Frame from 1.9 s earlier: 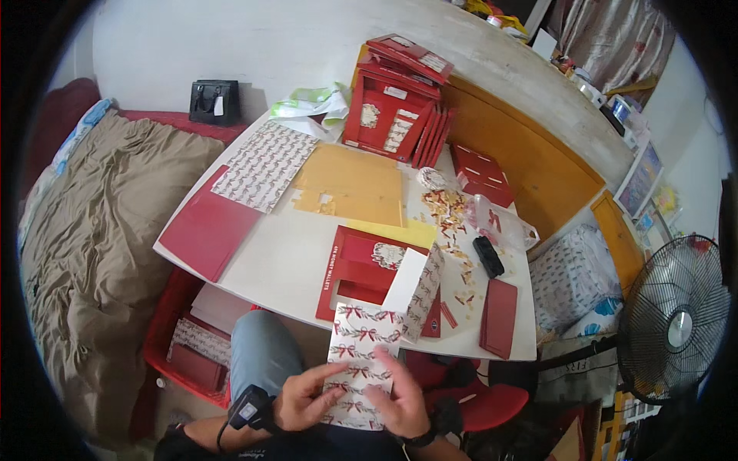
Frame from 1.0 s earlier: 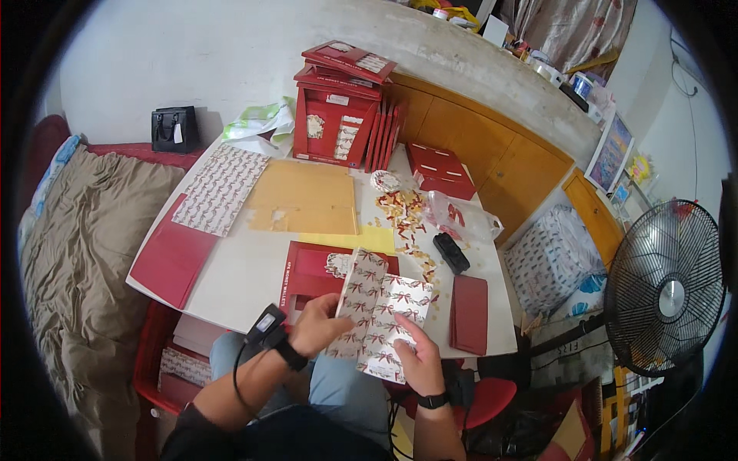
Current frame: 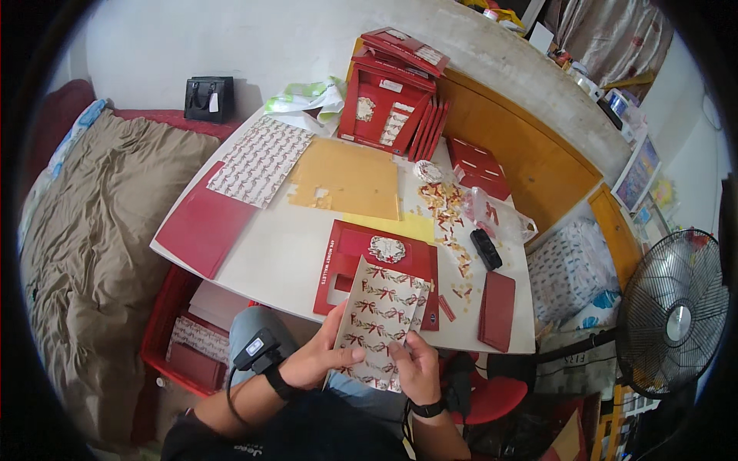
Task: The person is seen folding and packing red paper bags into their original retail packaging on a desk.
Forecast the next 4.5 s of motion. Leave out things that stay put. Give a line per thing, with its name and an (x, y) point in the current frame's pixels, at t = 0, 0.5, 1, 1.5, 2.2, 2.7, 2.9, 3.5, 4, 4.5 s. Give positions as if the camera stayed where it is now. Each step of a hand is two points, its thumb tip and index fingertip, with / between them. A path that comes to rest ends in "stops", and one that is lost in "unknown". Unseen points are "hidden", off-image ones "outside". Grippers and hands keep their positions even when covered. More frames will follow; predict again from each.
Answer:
stack of white bow-patterned cards: (386, 328) (385, 321) (364, 328) (348, 334) (367, 338) (376, 341) (379, 342) (362, 334) (368, 333) (352, 342)
left hand: (365, 353)/(359, 301) (371, 367)/(352, 300) (367, 392)/(342, 306) (339, 380)/(323, 320) (375, 372)/(345, 303) (364, 352)/(346, 298) (366, 352)/(347, 297) (361, 363)/(343, 309) (353, 358)/(353, 311) (347, 362)/(361, 320)
right hand: (390, 345)/(387, 333) (392, 343)/(387, 338) (359, 377)/(355, 350) (368, 368)/(394, 336) (390, 340)/(362, 330) (407, 346)/(375, 333) (406, 348)/(371, 334) (373, 357)/(377, 338) (394, 339)/(384, 331) (382, 340)/(389, 316)

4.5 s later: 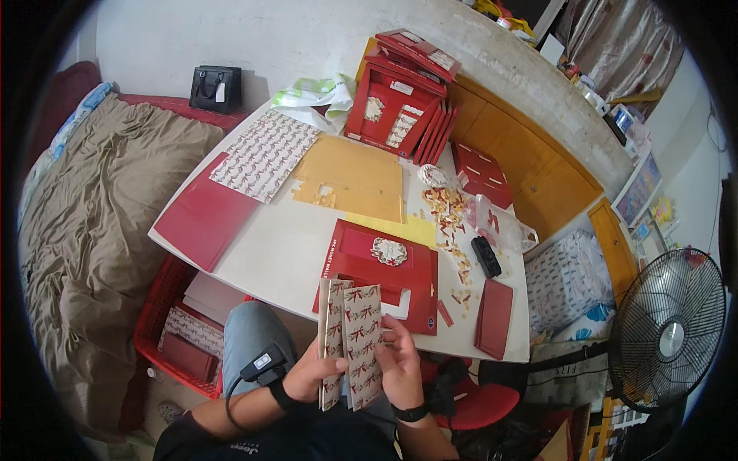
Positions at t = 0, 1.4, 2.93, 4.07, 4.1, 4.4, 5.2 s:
dark red envelope: (494, 318) (494, 318) (494, 318) (499, 316) (500, 316) (518, 326) (383, 328)
left hand: (345, 363)/(359, 321) (353, 360)/(341, 312) (351, 367)/(343, 327) (351, 366)/(346, 329) (352, 367)/(346, 329) (352, 367)/(342, 319) (349, 374)/(340, 325)
right hand: (379, 342)/(387, 318) (421, 342)/(425, 324) (488, 348)/(489, 343) (496, 344)/(498, 339) (497, 344)/(500, 339) (519, 347)/(525, 341) (385, 396)/(377, 379)

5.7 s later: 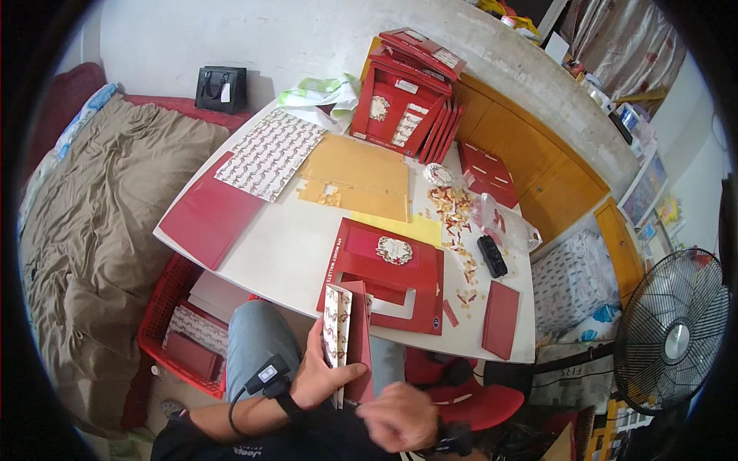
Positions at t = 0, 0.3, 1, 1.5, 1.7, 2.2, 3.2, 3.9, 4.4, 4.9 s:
stack of white bow-patterned cards: (340, 338) (373, 336) (395, 298) (361, 331) (357, 337) (383, 313) (374, 364) (467, 338) (422, 354) (367, 366)
left hand: (364, 369)/(334, 316) (381, 384)/(328, 308) (362, 299)/(365, 289) (338, 283)/(342, 292) (337, 275)/(342, 289) (353, 316)/(355, 325) (344, 353)/(344, 337) (352, 348)/(352, 325) (370, 359)/(377, 324) (352, 372)/(365, 361)
right hand: (357, 432)/(356, 416) (368, 362)/(392, 326) (384, 312)/(383, 301) (355, 357)/(358, 341) (357, 360)/(358, 345) (373, 356)/(372, 350) (370, 370)/(370, 354) (467, 347)/(476, 329) (425, 361)/(429, 340) (373, 370)/(369, 351)

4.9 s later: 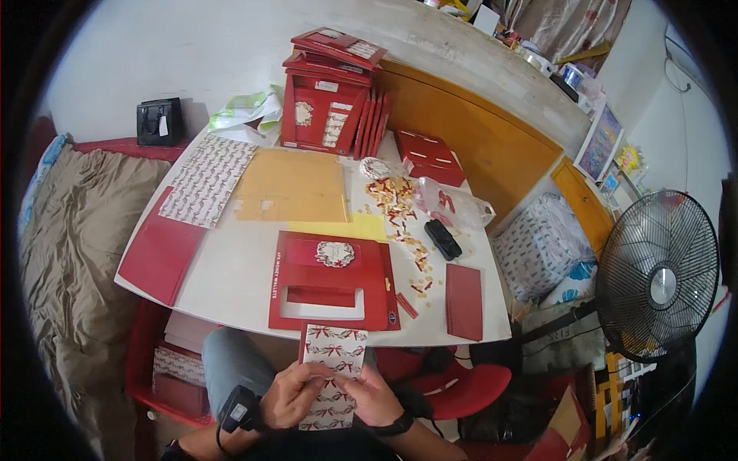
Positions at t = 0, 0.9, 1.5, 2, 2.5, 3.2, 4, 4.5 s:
stack of white bow-patterned cards: (331, 375) (275, 340) (274, 335) (282, 322) (289, 308) stops
red windowed retail package: (333, 280) (333, 280) (314, 270) stops
left hand: (315, 383)/(326, 371) (268, 348)/(276, 342) (264, 343)/(272, 337) (274, 330)/(283, 323) (283, 312)/(289, 296) stops
right hand: (339, 377)/(332, 358) (373, 326)/(381, 311) (354, 313)/(359, 291) (370, 214)/(373, 214) (325, 201)/(326, 199) (327, 198)/(328, 199) (329, 198)/(330, 199) (339, 200)/(339, 199)

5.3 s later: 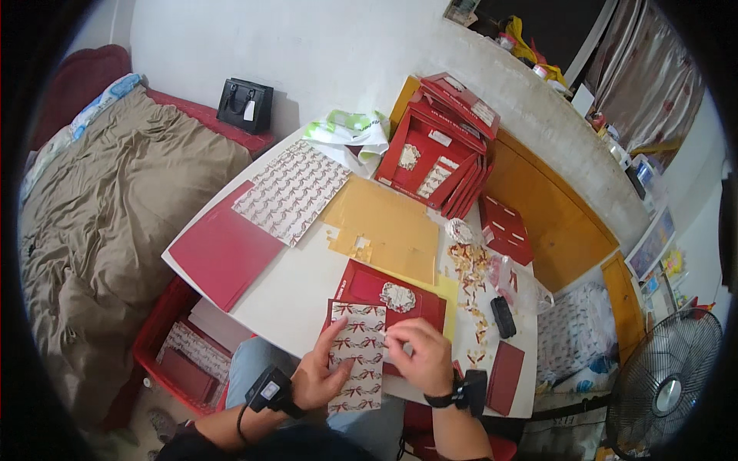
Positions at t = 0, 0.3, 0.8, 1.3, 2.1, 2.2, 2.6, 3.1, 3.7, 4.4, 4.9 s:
stack of white bow-patterned cards: (356, 357) (361, 382) (361, 393) (358, 393) (368, 397) stops
left hand: (350, 365)/(341, 320) (357, 393)/(352, 346) (358, 402)/(350, 355) (351, 405)/(346, 356) (359, 406)/(355, 360) (359, 407)/(355, 360) (360, 407)/(357, 359) (356, 404)/(367, 366) (357, 402)/(367, 370) (352, 401)/(362, 398) (352, 400)/(362, 398)
right hand: (391, 338)/(393, 331) (378, 366)/(379, 359) (376, 377)/(375, 366) (370, 387)/(368, 374) (379, 378)/(379, 370) (379, 377)/(379, 370) (381, 375)/(381, 371) (480, 329)/(477, 332) (478, 332)/(480, 334) (457, 376)/(462, 374) (460, 371)/(462, 368)

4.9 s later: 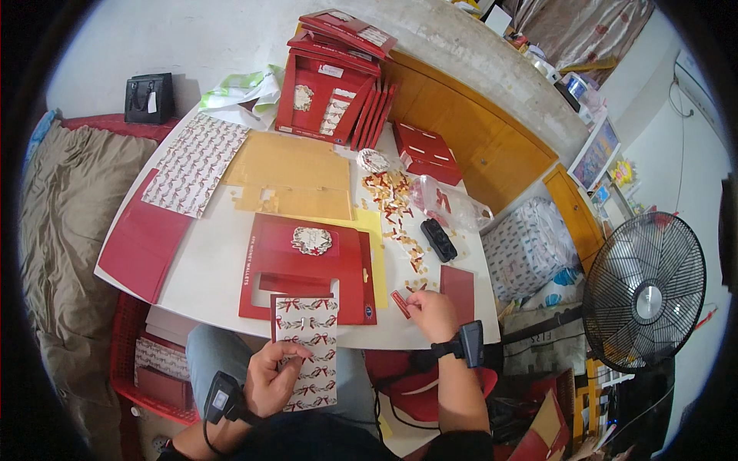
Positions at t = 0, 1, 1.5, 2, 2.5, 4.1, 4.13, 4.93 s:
stack of white bow-patterned cards: (307, 352) (308, 350) (320, 363) (312, 360) (318, 370) (312, 372) (311, 372) (325, 380)
small red ribbon strip: (401, 303) (402, 302) (323, 359) (313, 357) (320, 343) (305, 350) (307, 349) (328, 335)
left hand: (295, 361)/(304, 356) (296, 360)/(308, 352) (319, 362)/(322, 353) (310, 357)/(314, 355) (319, 377)/(314, 350) (307, 386)/(288, 332) (306, 385)/(286, 329) (306, 376)/(300, 341)
right hand: (408, 306)/(410, 302) (408, 309)/(412, 307) (345, 358)/(340, 347) (334, 365)/(327, 348) (341, 350)/(339, 339) (331, 365)/(328, 337) (334, 364)/(334, 333) (320, 344)/(323, 335)

